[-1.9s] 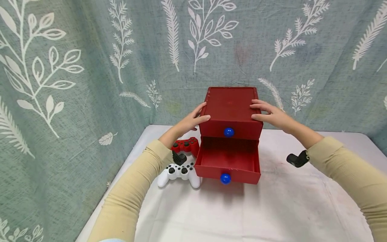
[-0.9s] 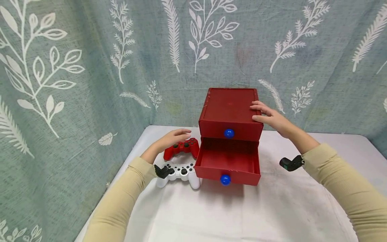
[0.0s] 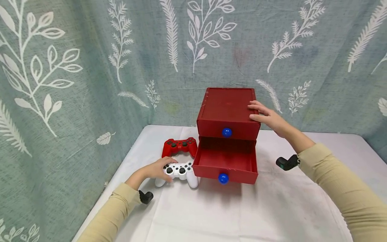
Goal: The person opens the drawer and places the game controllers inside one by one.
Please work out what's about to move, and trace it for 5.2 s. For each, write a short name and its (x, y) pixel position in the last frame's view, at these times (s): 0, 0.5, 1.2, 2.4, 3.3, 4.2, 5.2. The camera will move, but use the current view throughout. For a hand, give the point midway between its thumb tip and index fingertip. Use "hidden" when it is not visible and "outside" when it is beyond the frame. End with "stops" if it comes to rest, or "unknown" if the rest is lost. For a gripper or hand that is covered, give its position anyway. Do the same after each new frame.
white game controller: (177, 171) (176, 169) (165, 156) (174, 138) (187, 143) (215, 147) (225, 150)
left hand: (169, 171) (167, 171) (156, 157) (164, 138) (178, 145) (203, 148) (213, 150)

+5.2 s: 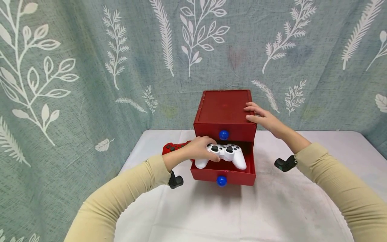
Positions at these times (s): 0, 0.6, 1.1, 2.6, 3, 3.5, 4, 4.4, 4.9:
left hand: (210, 153) (212, 156) (212, 160) (215, 156) (214, 171) (215, 184) (219, 184) stops

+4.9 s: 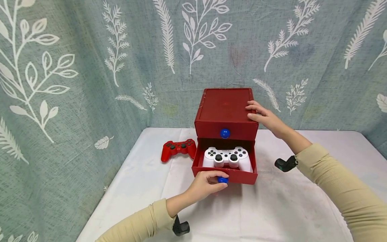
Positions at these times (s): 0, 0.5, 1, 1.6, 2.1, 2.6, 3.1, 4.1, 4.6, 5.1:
red drawer with blue knob: (225, 170) (225, 167) (224, 163) (225, 153) (226, 146) stops
left hand: (220, 181) (221, 176) (219, 171) (221, 158) (221, 150) (221, 148) (219, 154) (220, 162) stops

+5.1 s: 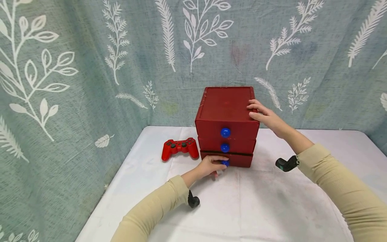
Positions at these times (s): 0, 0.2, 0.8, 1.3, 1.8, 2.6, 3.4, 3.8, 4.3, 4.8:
red drawer with blue knob: (226, 160) (226, 163) (225, 168) (225, 171) (225, 175) (225, 178) stops
left hand: (220, 163) (220, 166) (219, 174) (218, 180) (215, 186) (214, 191) (199, 170) (185, 153) (173, 137) (165, 137)

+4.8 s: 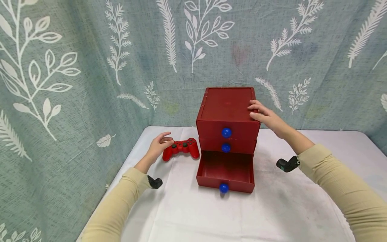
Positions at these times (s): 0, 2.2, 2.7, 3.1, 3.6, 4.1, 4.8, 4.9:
red game controller: (181, 147) (180, 144) (178, 147) (179, 148) (189, 155) (197, 158) (213, 162) (216, 162)
left hand: (166, 137) (167, 142) (164, 143) (166, 144) (176, 149) (185, 151) (199, 155) (201, 156)

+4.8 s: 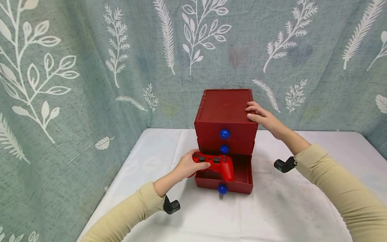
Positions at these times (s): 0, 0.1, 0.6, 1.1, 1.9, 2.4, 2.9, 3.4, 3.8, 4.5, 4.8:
red game controller: (212, 163) (214, 163) (221, 164) (223, 168) (227, 169) stops
left hand: (198, 156) (199, 157) (205, 157) (211, 164) (214, 165) (214, 165) (214, 167) (214, 166) (214, 166) (213, 166) (215, 184)

